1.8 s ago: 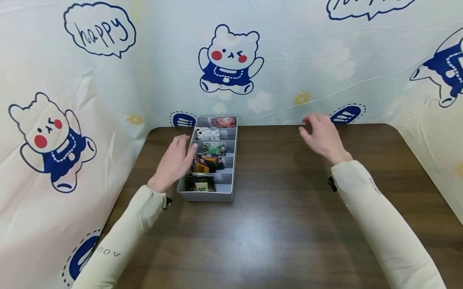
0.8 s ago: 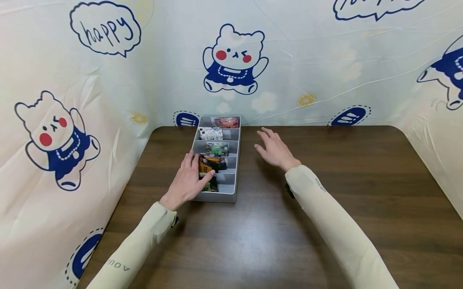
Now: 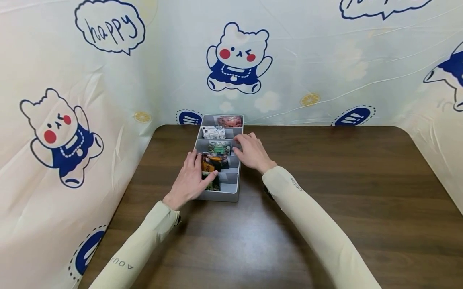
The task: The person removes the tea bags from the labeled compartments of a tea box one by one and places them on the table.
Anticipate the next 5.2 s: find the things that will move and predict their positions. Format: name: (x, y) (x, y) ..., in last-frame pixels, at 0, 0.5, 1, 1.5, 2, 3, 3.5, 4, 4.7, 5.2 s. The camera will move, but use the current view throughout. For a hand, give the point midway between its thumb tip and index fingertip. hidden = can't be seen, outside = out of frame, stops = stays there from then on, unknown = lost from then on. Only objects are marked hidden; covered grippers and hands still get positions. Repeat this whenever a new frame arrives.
green tea bag: (219, 149) (219, 149) (219, 148) (219, 148) (218, 148) (218, 150) (218, 149) (220, 145) (221, 141) (227, 134)
right hand: (227, 144) (221, 146) (219, 145) (220, 145) (221, 144) (219, 147) (220, 148) (222, 143) (225, 136) (232, 128)

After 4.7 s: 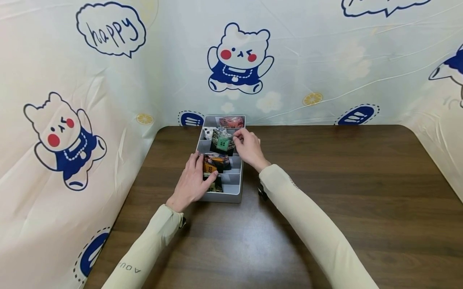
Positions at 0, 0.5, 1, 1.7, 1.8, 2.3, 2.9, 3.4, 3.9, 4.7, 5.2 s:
gray compartment tea box: (221, 158) (221, 158) (221, 158) (221, 158) (221, 158) (221, 158) (220, 158) (221, 159) (223, 159) (225, 165) (227, 168)
green tea bag: (223, 142) (229, 135) (241, 132) (254, 134) (256, 134) (260, 134) (263, 140) (264, 144) stops
right hand: (227, 137) (234, 129) (247, 124) (261, 124) (262, 125) (267, 125) (269, 130) (268, 133) (266, 135) (266, 138) (266, 139)

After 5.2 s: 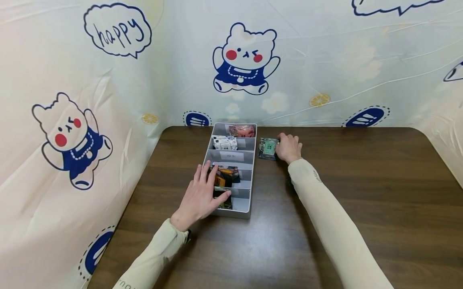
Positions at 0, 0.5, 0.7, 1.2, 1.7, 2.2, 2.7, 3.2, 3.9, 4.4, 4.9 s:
right hand: (271, 141) (271, 142) (271, 142) (265, 134) (248, 129) (244, 130) stops

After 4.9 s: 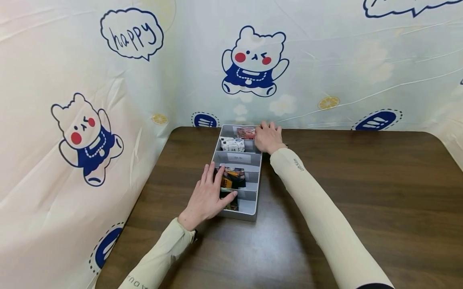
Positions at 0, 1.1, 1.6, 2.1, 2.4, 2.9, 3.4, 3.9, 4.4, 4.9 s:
red tea bag: (247, 133) (248, 135) (248, 136) (249, 131) (252, 128) (266, 119) (291, 128) (307, 145) (308, 153) (308, 156)
right hand: (250, 133) (253, 135) (250, 135) (251, 125) (254, 120) (272, 112) (298, 118) (312, 134) (312, 142) (313, 146)

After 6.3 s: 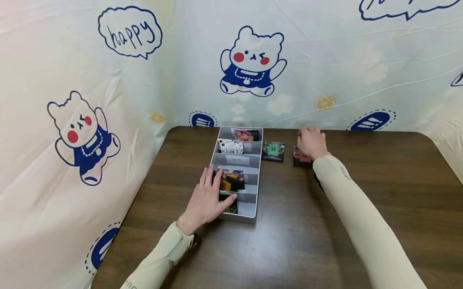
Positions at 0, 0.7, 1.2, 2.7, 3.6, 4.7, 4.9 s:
right hand: (293, 136) (246, 132) (246, 134) (247, 136) (246, 136) (240, 138) (240, 135)

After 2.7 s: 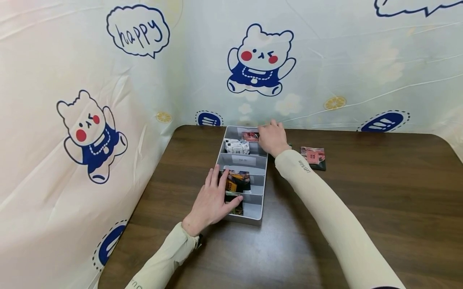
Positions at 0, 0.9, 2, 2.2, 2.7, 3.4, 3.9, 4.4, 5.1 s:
red tea bag: (252, 136) (249, 136) (244, 136) (245, 135) (250, 130) (263, 122) (284, 125) (308, 128) (343, 147)
right hand: (253, 136) (253, 136) (247, 138) (247, 135) (253, 125) (267, 121) (289, 123) (314, 125) (350, 141)

